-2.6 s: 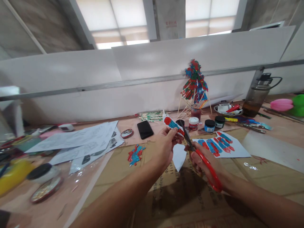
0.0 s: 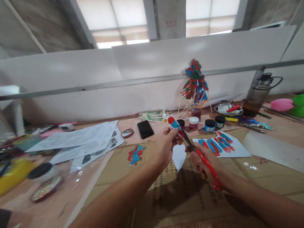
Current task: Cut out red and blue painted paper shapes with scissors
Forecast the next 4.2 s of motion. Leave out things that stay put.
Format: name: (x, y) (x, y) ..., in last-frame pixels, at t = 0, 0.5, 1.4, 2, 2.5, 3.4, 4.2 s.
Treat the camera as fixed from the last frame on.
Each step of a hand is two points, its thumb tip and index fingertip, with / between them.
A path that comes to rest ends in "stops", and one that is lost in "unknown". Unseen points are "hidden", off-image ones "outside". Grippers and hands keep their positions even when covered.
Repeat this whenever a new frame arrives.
red and blue painted paper shape: (175, 125) (176, 126) (177, 127) (177, 128) (177, 129) (179, 131) (179, 132)

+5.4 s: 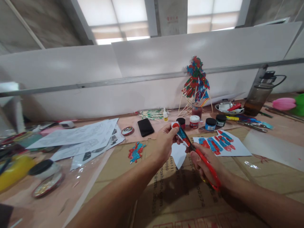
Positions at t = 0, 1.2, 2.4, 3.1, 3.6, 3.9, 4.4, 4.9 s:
red and blue painted paper shape: (181, 133) (181, 134) (181, 137) (182, 138) stops

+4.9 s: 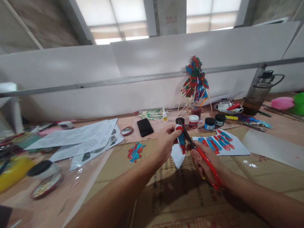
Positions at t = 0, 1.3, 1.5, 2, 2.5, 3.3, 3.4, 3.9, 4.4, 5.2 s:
red and blue painted paper shape: (181, 138) (177, 137) (178, 138) (179, 138) (176, 137) (177, 137) (176, 137) (175, 133) (180, 126) (171, 133)
left hand: (185, 130)/(181, 133) (182, 129)/(180, 132) (184, 131)/(181, 133) (184, 131)/(181, 134) (184, 129)/(181, 133) (185, 131)/(183, 135) (185, 131)/(182, 134) (181, 128)/(177, 130) (189, 135)/(183, 124) (184, 129)/(182, 131)
right hand: (187, 151)/(188, 155) (189, 150)/(185, 152) (189, 150)/(186, 152) (189, 149)/(186, 150) (189, 149)/(185, 151) (188, 149)/(185, 150) (189, 149)/(185, 150) (189, 149)/(187, 152) (193, 144)/(195, 152) (187, 152)/(184, 153)

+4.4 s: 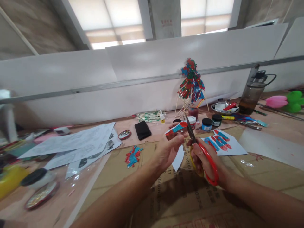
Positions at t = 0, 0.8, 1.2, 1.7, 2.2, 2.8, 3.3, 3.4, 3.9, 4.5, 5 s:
red-handled scissors: (198, 150) (193, 156) stops
red and blue painted paper shape: (177, 129) (168, 135) (168, 136) (168, 136) (167, 136) (166, 133) (168, 134) stops
left hand: (185, 137)/(180, 126) (180, 132)/(178, 133) (181, 133)/(179, 135) (181, 131)/(179, 134) (180, 132)/(179, 134) (179, 132)/(178, 134) (180, 133)/(179, 136) (180, 132)/(179, 137) (179, 132)/(178, 136) (179, 132)/(175, 136) (181, 134)/(180, 137)
right hand: (190, 146)/(192, 154) (184, 154)/(182, 155) (184, 154)/(181, 149) (183, 155)/(182, 152) (185, 154)/(183, 154) stops

